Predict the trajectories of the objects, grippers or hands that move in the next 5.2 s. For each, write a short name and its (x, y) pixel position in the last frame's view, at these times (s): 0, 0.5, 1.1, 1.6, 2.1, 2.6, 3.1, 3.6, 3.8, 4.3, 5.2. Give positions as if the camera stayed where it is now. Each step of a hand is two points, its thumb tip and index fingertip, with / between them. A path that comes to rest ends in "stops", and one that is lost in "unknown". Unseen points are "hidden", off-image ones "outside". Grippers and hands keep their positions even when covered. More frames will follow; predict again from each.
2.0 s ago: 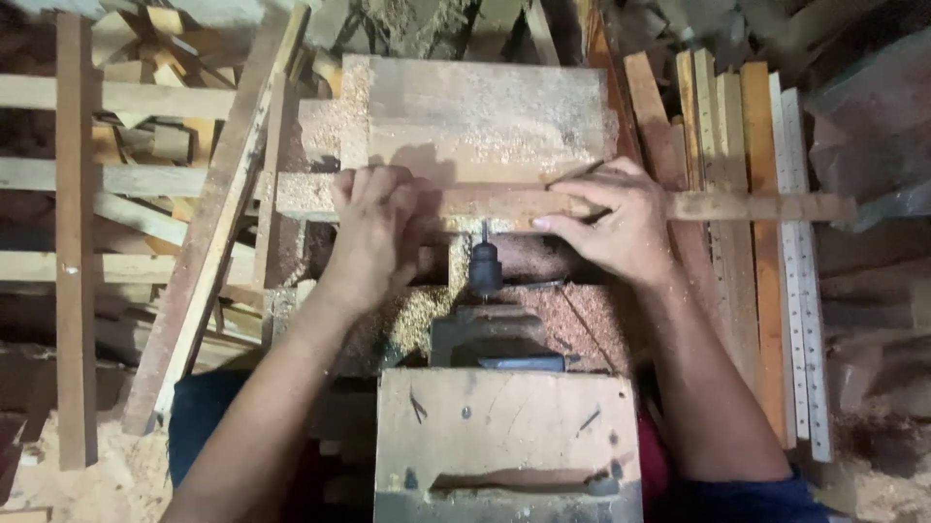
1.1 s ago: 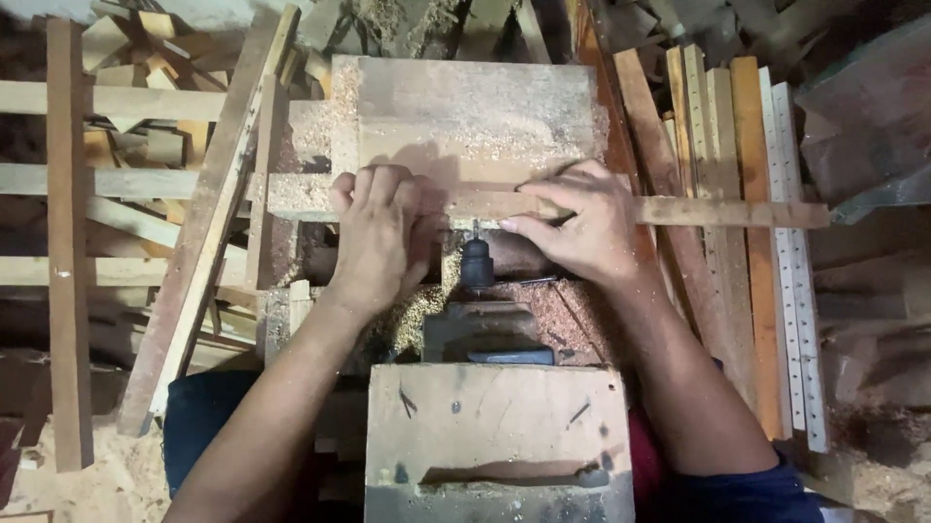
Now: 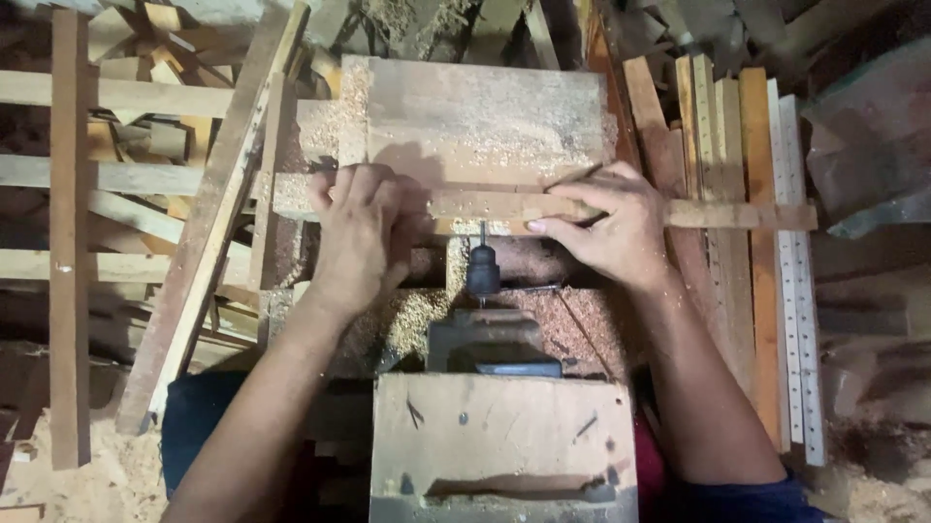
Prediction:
reddish-brown wooden strip: (573, 208) (558, 201) (553, 208) (526, 201) (523, 211) (505, 203) (497, 204) (479, 195) (475, 198) (470, 197) (451, 203)
left hand: (409, 227)/(414, 200) (445, 216)/(430, 193) (436, 218)/(428, 200) (446, 221)/(425, 199) (433, 223)/(425, 207) (454, 218)/(437, 196) (443, 219)/(436, 203) (441, 218)/(427, 197) (430, 217)/(428, 194) (429, 223)/(435, 205) (441, 224)/(435, 203)
right hand: (533, 225)/(549, 198) (521, 218)/(533, 192) (519, 224)/(529, 200) (533, 222)/(547, 191) (530, 230)/(548, 201) (519, 220)/(530, 195) (511, 225)/(528, 199) (527, 216)/(543, 186) (526, 215)/(541, 189) (524, 215)/(540, 187) (506, 221)/(521, 197)

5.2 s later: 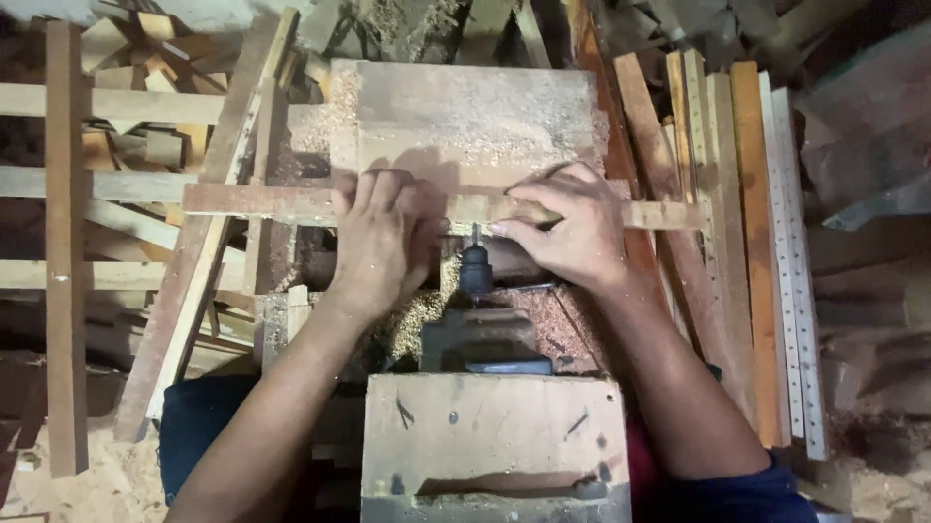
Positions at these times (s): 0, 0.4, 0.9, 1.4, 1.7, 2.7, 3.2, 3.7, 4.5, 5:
reddish-brown wooden strip: (442, 208) (420, 200) (415, 202) (395, 200) (388, 201) (362, 199) (360, 204) (336, 200) (318, 195) (308, 199)
right hand: (499, 225)/(513, 200) (522, 223)/(534, 192) (516, 220)/(529, 199) (505, 218)/(515, 191) (499, 220)/(509, 195) (529, 220)/(542, 191) (525, 223)/(540, 192) (505, 218)/(519, 193) (512, 218)/(521, 188) (508, 222)/(517, 197)

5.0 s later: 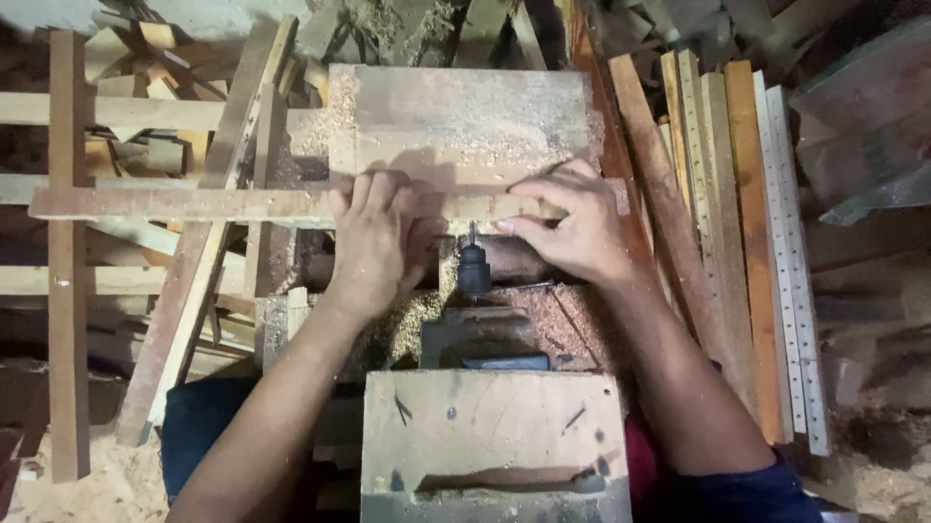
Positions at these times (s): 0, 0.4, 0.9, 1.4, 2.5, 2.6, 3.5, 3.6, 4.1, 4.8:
reddish-brown wooden strip: (303, 205) (290, 204) (277, 204) (271, 206) (251, 212) (246, 207) (234, 211) (222, 218) (207, 207) (207, 209)
left hand: (431, 228)/(419, 213) (401, 237)/(395, 209) (435, 224)/(425, 205) (407, 255)/(406, 209) (439, 225)/(433, 213) (410, 237)/(415, 207) (428, 233)/(422, 216) (410, 232)/(412, 206) (425, 223)/(420, 217) (435, 226)/(424, 213)
right hand: (502, 225)/(511, 200) (506, 218)/(511, 190) (502, 223)/(508, 196) (502, 214)/(508, 184) (501, 224)/(507, 195) (502, 216)/(508, 183) (495, 227)/(499, 196) (495, 216)/(503, 186) (486, 216)/(487, 189) (489, 222)/(488, 195)

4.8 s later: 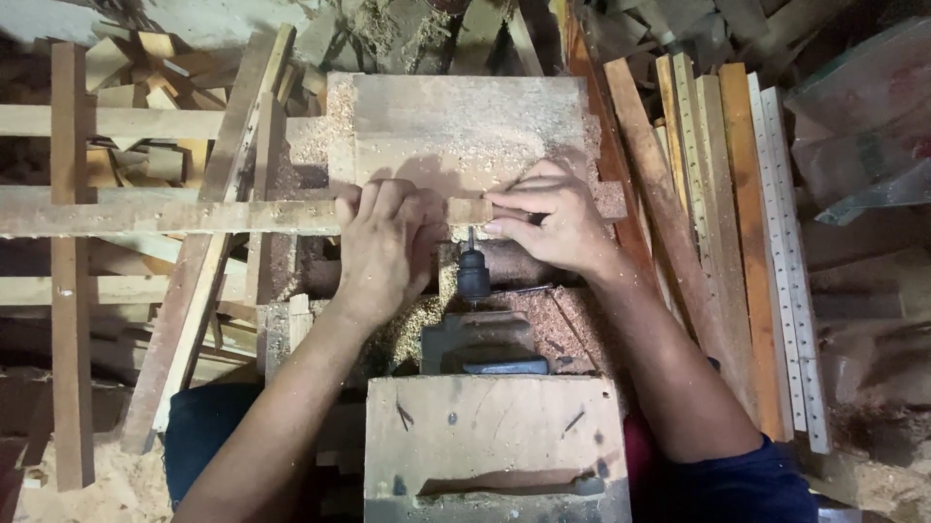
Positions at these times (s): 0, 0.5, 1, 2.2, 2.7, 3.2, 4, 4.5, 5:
reddish-brown wooden strip: (209, 216) (226, 216) (299, 198) (736, 276) (718, 229) stops
tan wooden strip with an orange face: (198, 243) (198, 243) (198, 243) (198, 243) (198, 243) (189, 277) (127, 279) (482, 203) (594, 202)
left hand: (435, 231)/(424, 218) (369, 229)/(364, 196) (453, 242)/(458, 227) (805, 256)/(782, 260) (529, 207)/(524, 195) (207, 325)/(199, 313) (128, 372)/(85, 362) (334, 276)/(322, 244) (405, 215)/(400, 192)
right hand: (489, 226)/(487, 200) (510, 214)/(511, 185) (574, 277)/(580, 215) (796, 392)/(800, 371) (702, 354)/(722, 326) (449, 254)/(426, 223) (364, 253)/(333, 217) (472, 232)/(459, 199) (539, 234)/(539, 186)

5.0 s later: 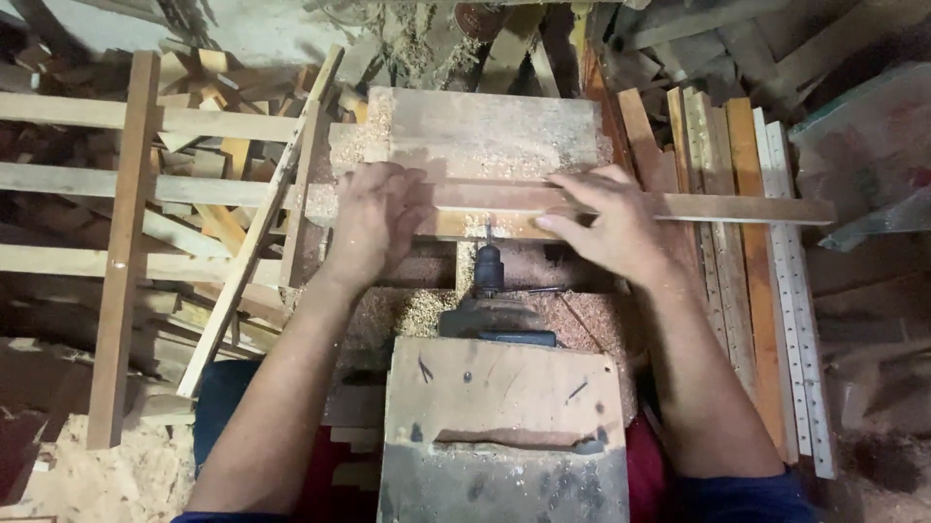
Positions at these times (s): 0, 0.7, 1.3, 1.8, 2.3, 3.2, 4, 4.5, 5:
tan wooden strip with an orange face: (596, 202) (624, 212) (625, 208) (639, 202) (639, 206) (632, 210) (612, 209) (609, 212) (600, 208)
left hand: (425, 206)/(422, 185) (448, 206)/(455, 193) (452, 208)/(461, 196) (469, 217)/(477, 195) (472, 218)/(480, 201) (464, 222)/(463, 197) (435, 225)/(437, 198) (439, 228)/(443, 205) (453, 222)/(446, 195)
right hand: (545, 226)/(547, 183) (536, 213)/(547, 199) (523, 216)/(530, 188) (548, 220)/(558, 192) (547, 225)/(560, 196) (528, 224)/(539, 196) (548, 225)/(562, 195) (546, 230)/(559, 202) (552, 225)/(564, 192)

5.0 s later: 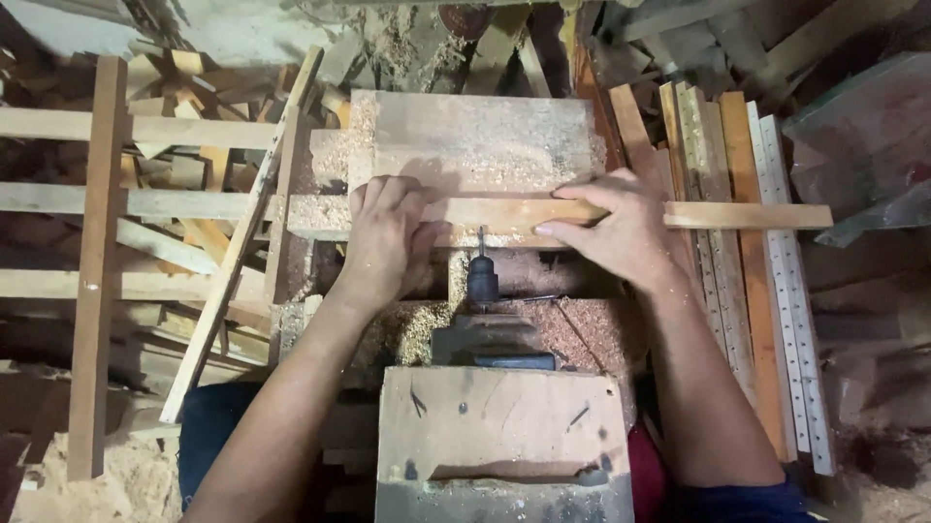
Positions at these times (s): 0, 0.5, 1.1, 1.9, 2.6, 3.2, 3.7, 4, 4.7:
tan wooden strip with an orange face: (595, 214) (597, 213) (590, 217) (578, 208) (564, 212) (558, 217) (540, 206) (537, 212) (522, 205)
left hand: (441, 231)/(433, 203) (441, 231)/(436, 204) (437, 235)/(435, 208) (447, 227)/(437, 197) (447, 227)/(436, 199) (448, 230)/(433, 208) (421, 229)/(413, 203) (418, 236)/(415, 209) (441, 223)/(433, 202)
right hand: (545, 232)/(557, 198) (545, 234)/(561, 201) (546, 234)/(561, 205) (521, 227)/(534, 199) (504, 226)/(517, 199) (504, 233)/(515, 207) (534, 226)/(548, 193) (533, 230)/(547, 201) (516, 219)/(529, 193)

